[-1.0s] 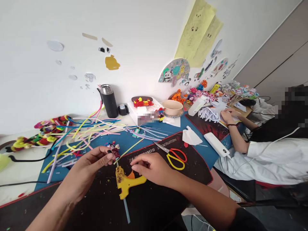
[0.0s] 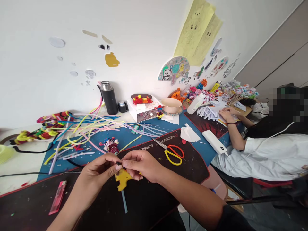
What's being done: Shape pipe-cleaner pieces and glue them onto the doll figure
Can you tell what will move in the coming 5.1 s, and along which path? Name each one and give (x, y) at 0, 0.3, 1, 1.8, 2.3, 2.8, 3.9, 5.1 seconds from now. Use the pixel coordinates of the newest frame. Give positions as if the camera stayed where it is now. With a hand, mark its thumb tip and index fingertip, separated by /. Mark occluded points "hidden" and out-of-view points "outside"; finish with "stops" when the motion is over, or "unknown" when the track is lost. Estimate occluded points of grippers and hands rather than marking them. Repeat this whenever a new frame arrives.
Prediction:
pipe-cleaner doll with dark red dress and blue headdress: (111, 146) (111, 146) (111, 146) (110, 147) (107, 151) (105, 154) stops
small black pipe-cleaner piece: (119, 164) (119, 165) (122, 165) (121, 166) (120, 152) (117, 151) (109, 151) hidden
left hand: (123, 164)/(120, 164) (123, 165)/(121, 165) (101, 153)/(99, 146) (105, 148)/(113, 142) (104, 153)/(106, 149) (104, 157)/(106, 152) (102, 157)/(106, 150) (106, 149)/(106, 149)
right hand: (119, 164)/(123, 166) (119, 167)/(123, 166) (118, 167)/(124, 166) (117, 167)/(123, 167) (121, 155)/(122, 156) (118, 152)/(118, 153) (112, 151)/(111, 153) (111, 151)/(111, 153)

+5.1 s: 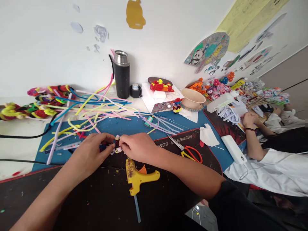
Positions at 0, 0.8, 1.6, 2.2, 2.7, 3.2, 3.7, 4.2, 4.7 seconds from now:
pipe-cleaner doll with dark red dress and blue headdress: (113, 146) (113, 145) (114, 145) (116, 146) (114, 144) (121, 130) (119, 132) (109, 131) (123, 135)
left hand: (116, 143)/(115, 142) (117, 143)/(115, 141) (118, 144)/(115, 140) (118, 143)/(115, 139) (93, 130)/(91, 126) (122, 146)/(121, 139) (116, 140)/(116, 134) (107, 138)/(107, 135) (121, 144)/(119, 138)
right hand: (121, 144)/(121, 146) (121, 144)/(119, 145) (122, 144)/(120, 145) (126, 145)/(126, 139) (122, 148)/(125, 142) (124, 138)/(133, 134) (114, 152)/(125, 142) (132, 135)/(129, 138) (146, 117)/(129, 124)

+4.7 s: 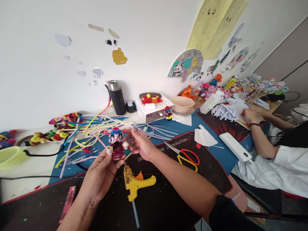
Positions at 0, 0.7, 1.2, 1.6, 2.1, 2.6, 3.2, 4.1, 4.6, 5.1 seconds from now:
pipe-cleaner doll with dark red dress and blue headdress: (116, 144) (107, 143) (109, 143) (112, 142) (113, 142) (113, 142) (109, 144) stops
left hand: (114, 151)/(115, 147) (106, 149)/(103, 147) (108, 149)/(106, 147) (112, 148)/(111, 145) (114, 149)/(113, 145) (115, 149)/(113, 144) (109, 148)/(107, 147) (111, 148)/(109, 147) (112, 149)/(109, 147) (111, 152)/(107, 147)
right hand: (131, 125)/(122, 135) (112, 163)/(109, 150) (112, 161)/(110, 146) (115, 157)/(112, 142) (113, 158)/(111, 141) (113, 158)/(112, 140) (113, 159)/(111, 144) stops

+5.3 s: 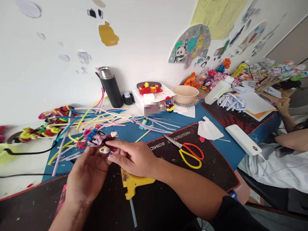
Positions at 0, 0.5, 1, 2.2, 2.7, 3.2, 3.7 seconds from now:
pipe-cleaner doll with dark red dress and blue headdress: (101, 141) (97, 145) (97, 146) (104, 146) (102, 146) (100, 146) (98, 146)
left hand: (96, 145)/(99, 143) (105, 148)/(102, 144) (102, 146)/(104, 143) (105, 151)/(101, 151) (106, 151)/(102, 151) (100, 146)/(108, 143) (88, 142)/(106, 141)
right hand: (106, 159)/(104, 142) (104, 164)/(102, 147) (103, 165)/(102, 150) (103, 166)/(104, 146) (104, 165)/(104, 150) (105, 166)/(105, 153) (107, 163)/(106, 151)

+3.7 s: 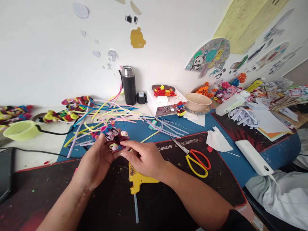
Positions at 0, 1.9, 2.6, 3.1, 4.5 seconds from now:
left hand: (109, 130)/(121, 134) (117, 136)/(120, 134) (109, 131)/(120, 135) (99, 128)/(115, 138) (104, 131)/(118, 142)

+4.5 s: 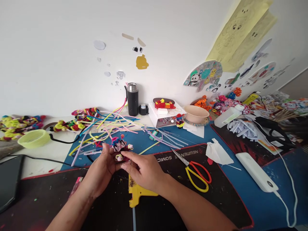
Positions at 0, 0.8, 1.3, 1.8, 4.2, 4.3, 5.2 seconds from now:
pipe-cleaner doll with dark red dress and blue headdress: (120, 148) (122, 150) (122, 151) (119, 149) (125, 146) (126, 145) (131, 141)
left hand: (109, 141)/(120, 151) (110, 140)/(125, 147) (109, 140)/(124, 145) (105, 138)/(117, 146) (27, 166)/(33, 151) (57, 162)/(68, 156) (112, 150)/(112, 151)
right hand: (121, 166)/(120, 152) (120, 167)/(120, 151) (121, 166)/(121, 151) (134, 147)/(130, 144) (131, 152)/(133, 151) (131, 151)/(133, 150) (134, 146)/(136, 147)

